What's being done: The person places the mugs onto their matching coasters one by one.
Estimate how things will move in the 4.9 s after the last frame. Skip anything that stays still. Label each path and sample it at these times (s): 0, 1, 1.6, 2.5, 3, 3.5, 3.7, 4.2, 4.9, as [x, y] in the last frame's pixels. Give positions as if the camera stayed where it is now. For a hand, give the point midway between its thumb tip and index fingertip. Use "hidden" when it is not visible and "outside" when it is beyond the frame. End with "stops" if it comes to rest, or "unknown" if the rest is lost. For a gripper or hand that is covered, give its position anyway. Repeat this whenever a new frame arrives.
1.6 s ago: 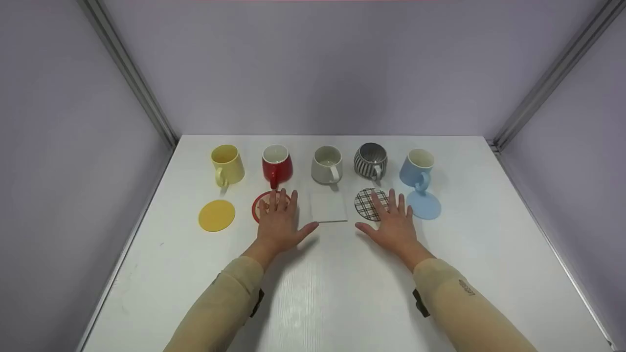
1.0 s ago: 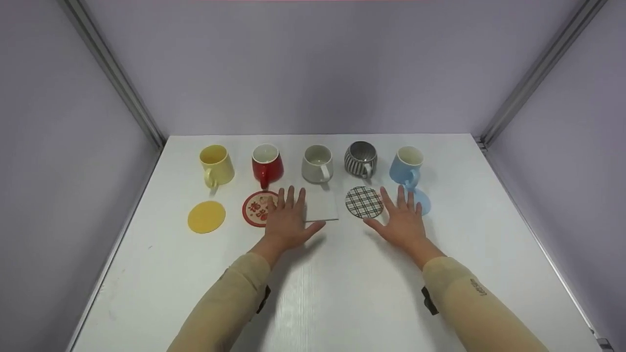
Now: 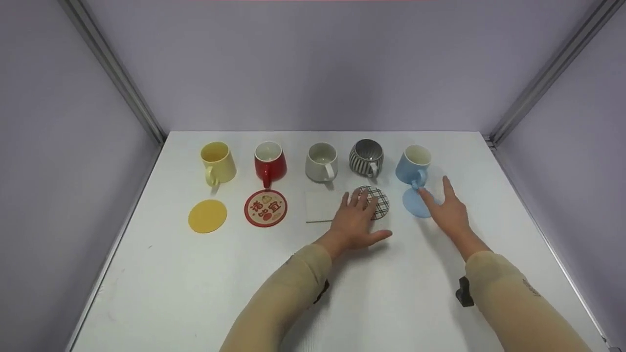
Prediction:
left hand: [382, 214] [412, 230] stops
right hand: [433, 184] [441, 176] [435, 175] [421, 173] [421, 176] stops

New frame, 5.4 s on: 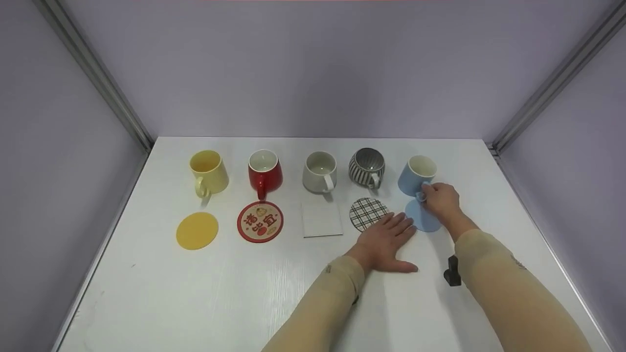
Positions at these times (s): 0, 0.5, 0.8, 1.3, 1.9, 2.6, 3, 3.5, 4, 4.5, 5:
light blue mug: [417, 176] [417, 175] [418, 174] [420, 175] [426, 175] [429, 180] [433, 187] [434, 192] [434, 198] stops
right hand: [424, 191] [424, 189] [426, 188] [427, 187] [432, 190] [437, 197] [440, 202] [442, 207] [441, 212] [444, 215] [441, 218]

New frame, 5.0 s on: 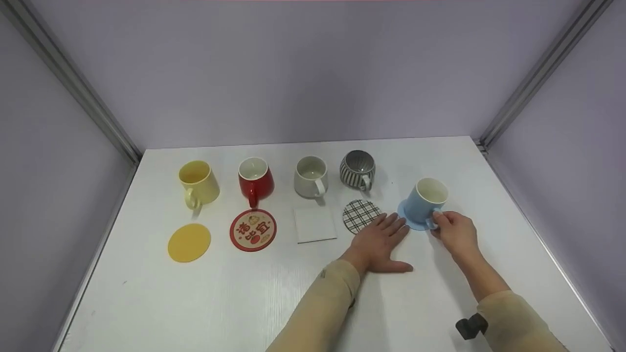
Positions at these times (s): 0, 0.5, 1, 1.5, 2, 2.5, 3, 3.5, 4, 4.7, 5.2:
right hand: [433, 216] [433, 217] [432, 217] [431, 218] [430, 219] [430, 220] [429, 221] [429, 222] [430, 220] [441, 184] [419, 163]

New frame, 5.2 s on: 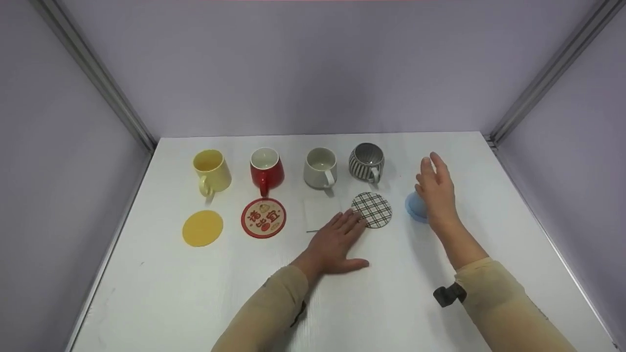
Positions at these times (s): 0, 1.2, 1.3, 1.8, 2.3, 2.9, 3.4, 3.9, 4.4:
right hand: [429, 156] [384, 166] [383, 167] [378, 171] [376, 174] stops

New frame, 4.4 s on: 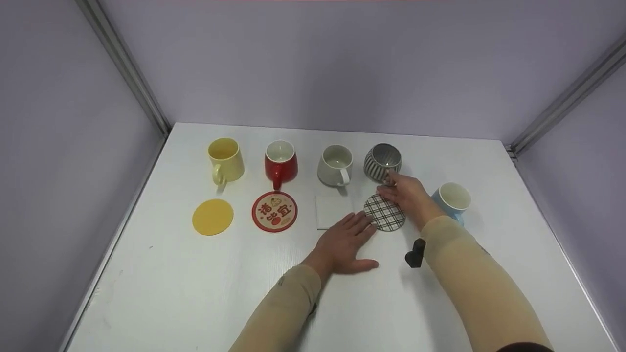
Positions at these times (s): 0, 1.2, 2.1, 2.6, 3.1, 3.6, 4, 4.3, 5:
gray and white striped mug: [382, 162] [381, 161] [385, 157] [389, 156] [388, 158] [392, 163] [396, 170] [399, 174] [401, 186]
right hand: [387, 175] [387, 173] [391, 171] [394, 171] [394, 174] [398, 182] [401, 189] [403, 193] [406, 205]

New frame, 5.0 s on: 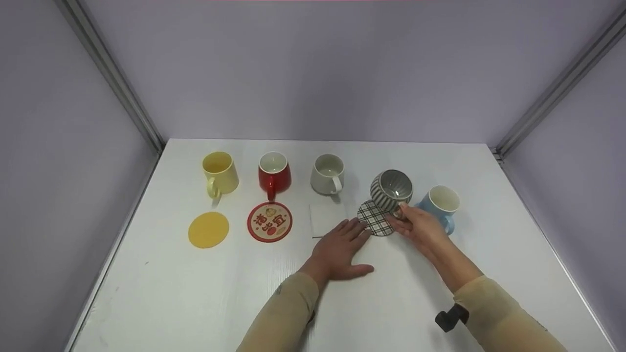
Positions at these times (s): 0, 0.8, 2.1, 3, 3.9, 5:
gray and white striped mug: [391, 191] [389, 199] [384, 209] stops
right hand: [398, 210] [396, 218] [391, 226] stops

